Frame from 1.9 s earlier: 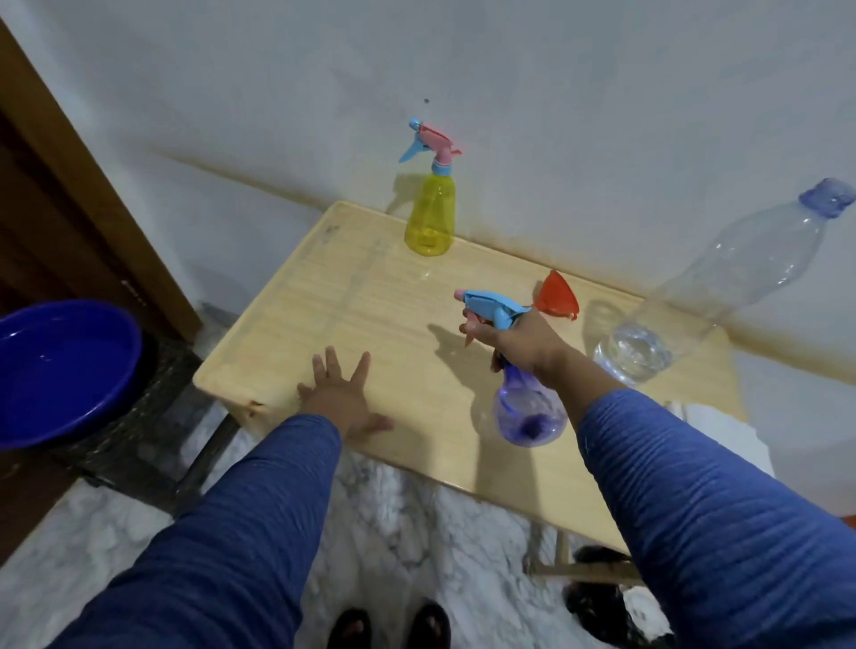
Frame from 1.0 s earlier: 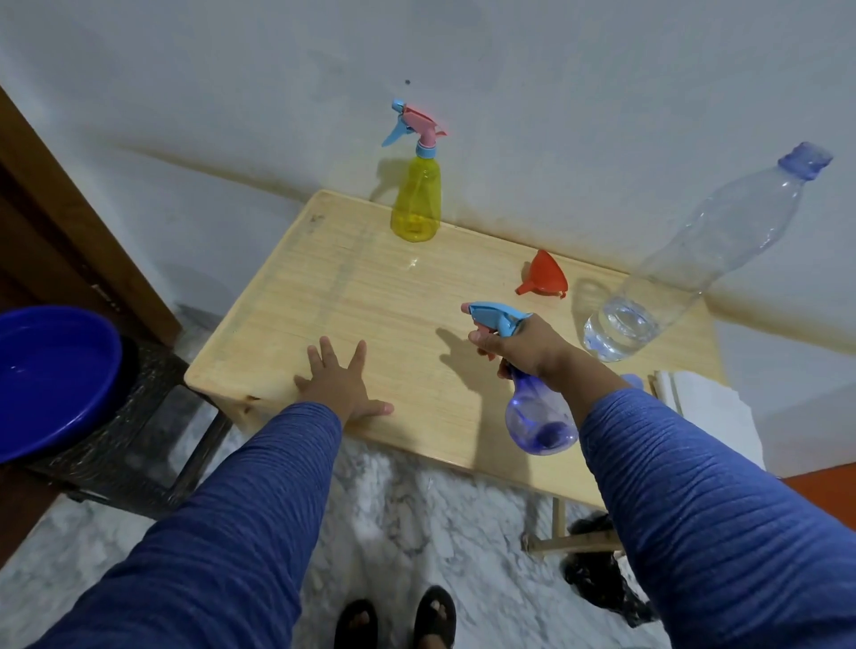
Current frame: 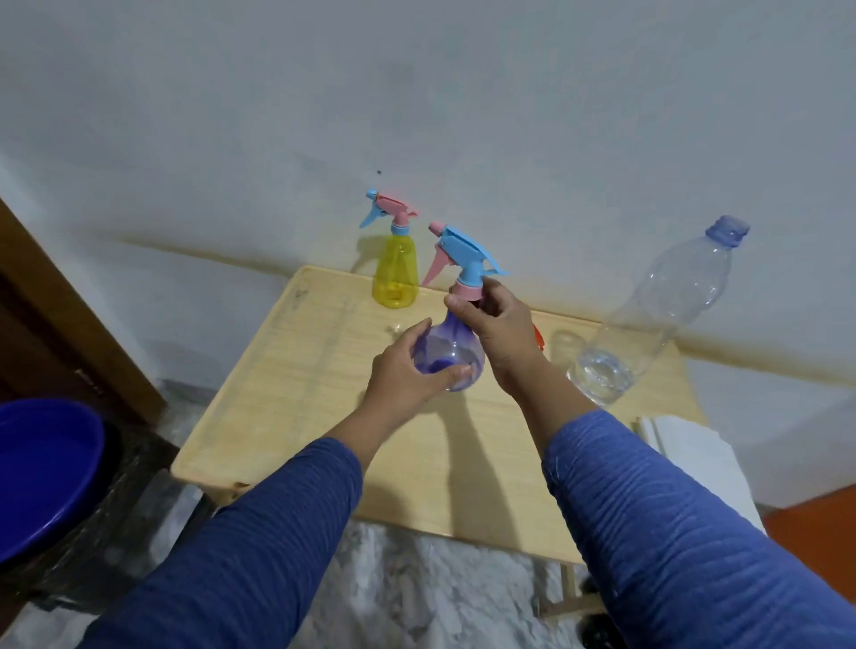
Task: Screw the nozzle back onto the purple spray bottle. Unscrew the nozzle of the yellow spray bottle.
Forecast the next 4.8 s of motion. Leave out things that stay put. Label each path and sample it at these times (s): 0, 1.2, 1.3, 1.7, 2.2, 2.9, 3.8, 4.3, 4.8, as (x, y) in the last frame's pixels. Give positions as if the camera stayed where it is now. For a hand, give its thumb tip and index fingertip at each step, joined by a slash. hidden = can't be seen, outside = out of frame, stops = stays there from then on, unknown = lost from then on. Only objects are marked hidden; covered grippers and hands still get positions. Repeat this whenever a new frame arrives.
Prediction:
purple spray bottle: (451, 343) (459, 289) stops
yellow spray bottle: (396, 273) (396, 273) (396, 273) (396, 273) (396, 273) (395, 268) (401, 296) (445, 377) (455, 379)
pink spray nozzle with blue trigger: (393, 209) (393, 209) (393, 209) (393, 209) (393, 209) (396, 207) (400, 227) (453, 313) (473, 317)
left hand: (471, 370)/(431, 319) (473, 318)/(443, 282) (475, 316)/(444, 281) (474, 317)/(440, 277) (416, 316)/(394, 306) (383, 288)/(372, 250) (395, 307)/(388, 275) (442, 393)/(430, 345) (469, 393)/(447, 350)
right hand: (445, 299)/(455, 289) (460, 272)/(463, 261) (461, 270)/(463, 259) (456, 282)/(471, 261) (457, 293)/(467, 299) (388, 261)/(425, 241) (386, 282)/(412, 261) (434, 371)/(464, 345) (454, 348)/(484, 332)

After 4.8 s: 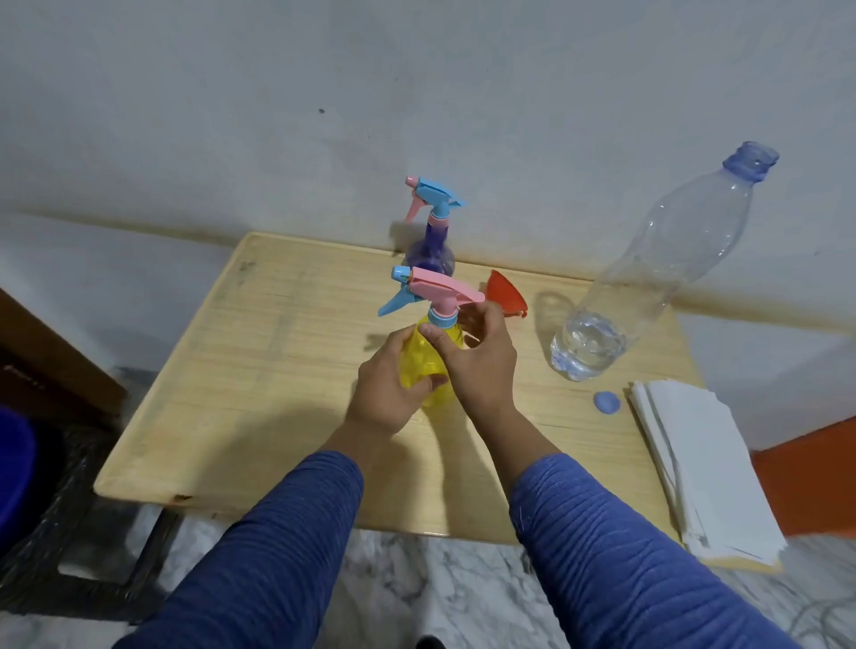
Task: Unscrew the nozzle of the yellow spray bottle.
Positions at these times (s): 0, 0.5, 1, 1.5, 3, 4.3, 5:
pink spray nozzle with blue trigger: (439, 290) (442, 299) (448, 300) (443, 301) (408, 192) (504, 348) (499, 355)
right hand: (421, 327)/(456, 305) (429, 327)/(455, 296) (437, 329)/(442, 297) (431, 328)/(451, 303) (407, 227)/(431, 215) (502, 354)/(518, 368) (512, 288)/(530, 268)

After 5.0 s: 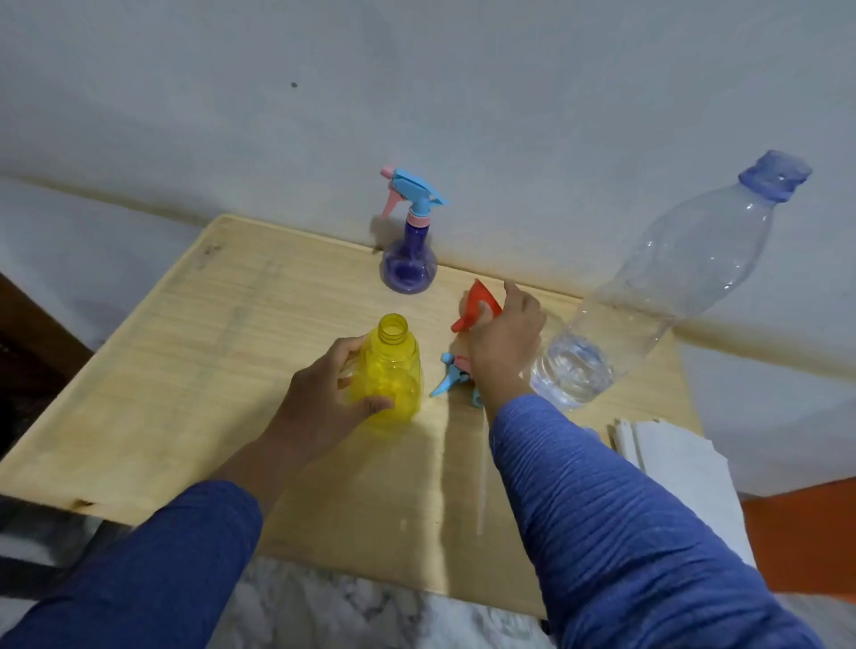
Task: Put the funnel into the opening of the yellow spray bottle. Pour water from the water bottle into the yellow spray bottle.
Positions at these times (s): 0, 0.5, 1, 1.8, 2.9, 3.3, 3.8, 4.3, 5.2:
red funnel: (477, 304) (472, 293) (425, 250) (394, 301) stops
large clear plastic water bottle: (665, 282) (665, 282) (665, 282) (665, 282) (618, 281) (551, 314) (609, 312) (629, 299) (649, 285)
right hand: (489, 300)/(512, 280) (489, 302)/(485, 288) (465, 266)/(460, 248) (437, 328)/(462, 259) (577, 283)/(646, 254) (528, 343)/(558, 255) (570, 342)/(562, 261) (579, 326)/(559, 247) (594, 317)/(573, 240)

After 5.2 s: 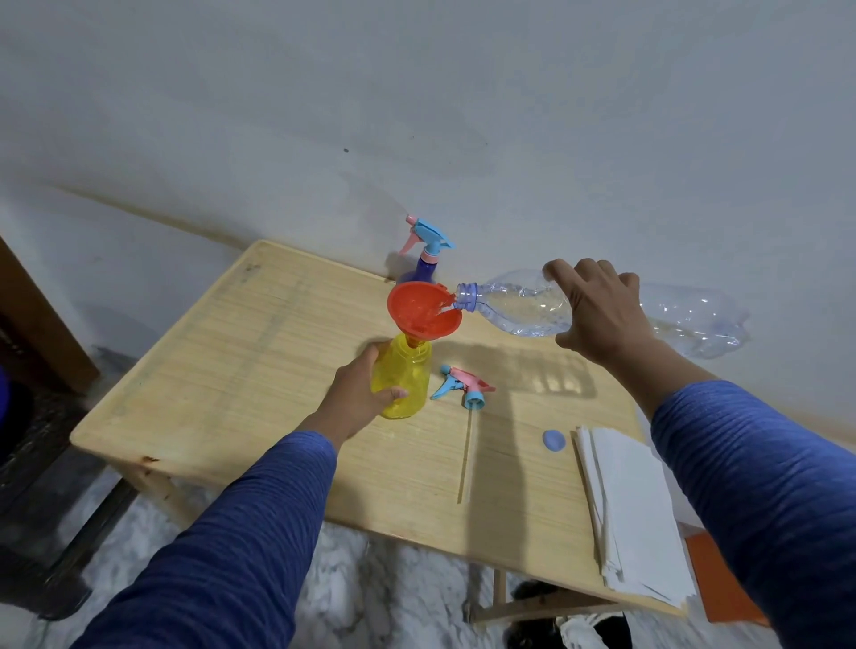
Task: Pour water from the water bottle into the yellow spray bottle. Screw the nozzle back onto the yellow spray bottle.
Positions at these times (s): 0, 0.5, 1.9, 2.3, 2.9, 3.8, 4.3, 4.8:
pink spray nozzle with blue trigger: (465, 383) (465, 383) (465, 383) (465, 383) (465, 383) (465, 383) (467, 381) (484, 326)
red funnel: (424, 310) (424, 310) (424, 310) (424, 310) (442, 283) (435, 341) (389, 335) (389, 335)
right hand: (563, 332)/(550, 279) (555, 338)/(549, 280) (562, 338)/(627, 336) (453, 340)/(462, 303) (477, 287)/(467, 273) (459, 347)/(450, 338) (466, 391)/(480, 396) (482, 341)/(481, 343)

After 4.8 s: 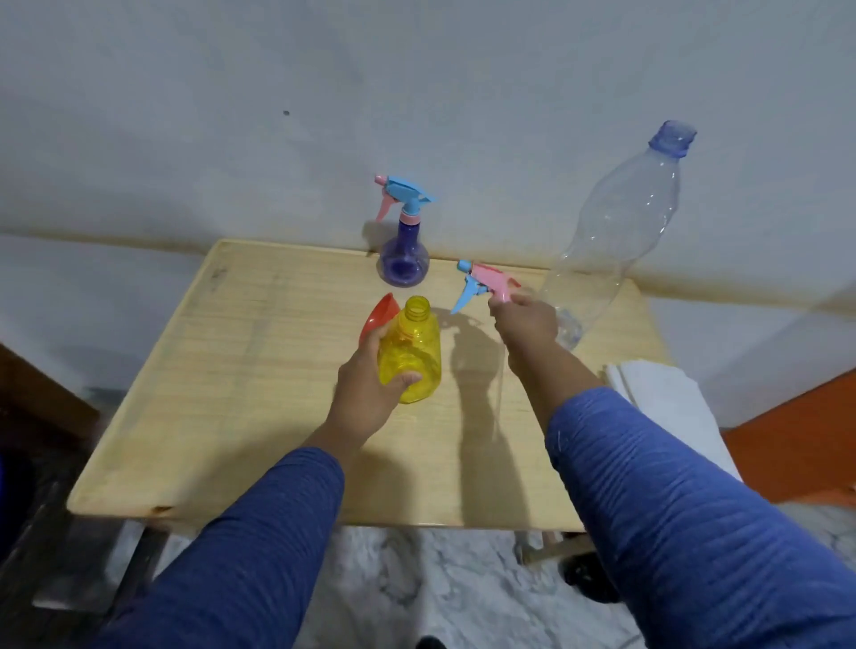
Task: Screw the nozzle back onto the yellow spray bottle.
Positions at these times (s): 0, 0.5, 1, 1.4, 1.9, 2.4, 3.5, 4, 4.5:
pink spray nozzle with blue trigger: (490, 282) (541, 59) (444, 192) (415, 277) (404, 270) (422, 270) stops
right hand: (490, 299)/(489, 301) (519, 120)/(513, 118) (440, 224)/(450, 216) (411, 304)/(420, 282) (401, 300)/(416, 288) (399, 306)/(425, 284) (395, 299)/(415, 285) (400, 300)/(413, 294) (406, 300)/(405, 290)

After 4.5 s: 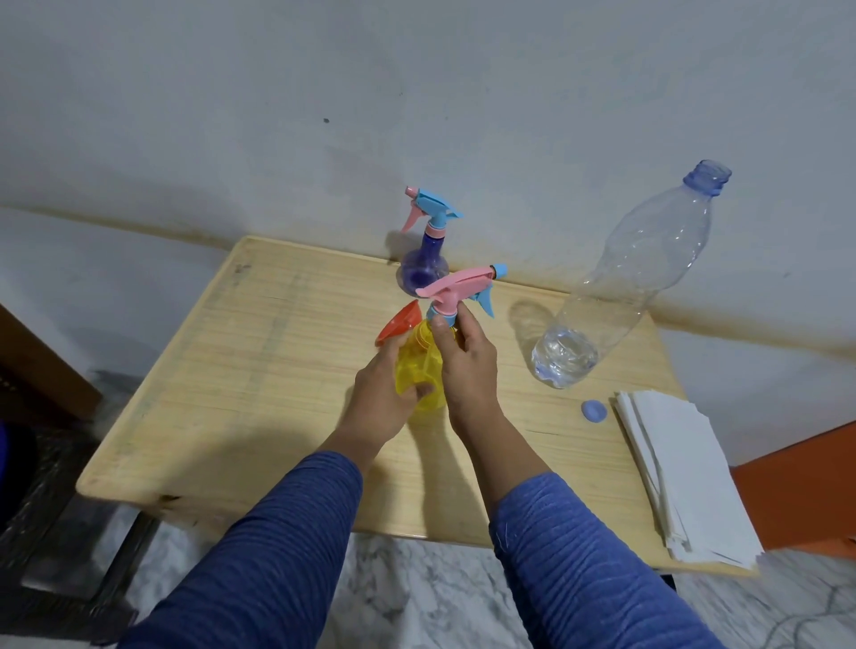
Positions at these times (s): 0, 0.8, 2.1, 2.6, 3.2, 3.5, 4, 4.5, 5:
right hand: (432, 312)/(430, 303) (432, 312)/(433, 310) (426, 320)/(437, 305) (425, 321)/(438, 306) (419, 316)/(430, 302) (425, 315)/(432, 307) (412, 319)/(428, 305) (423, 315)/(429, 309) (426, 329)/(495, 331)

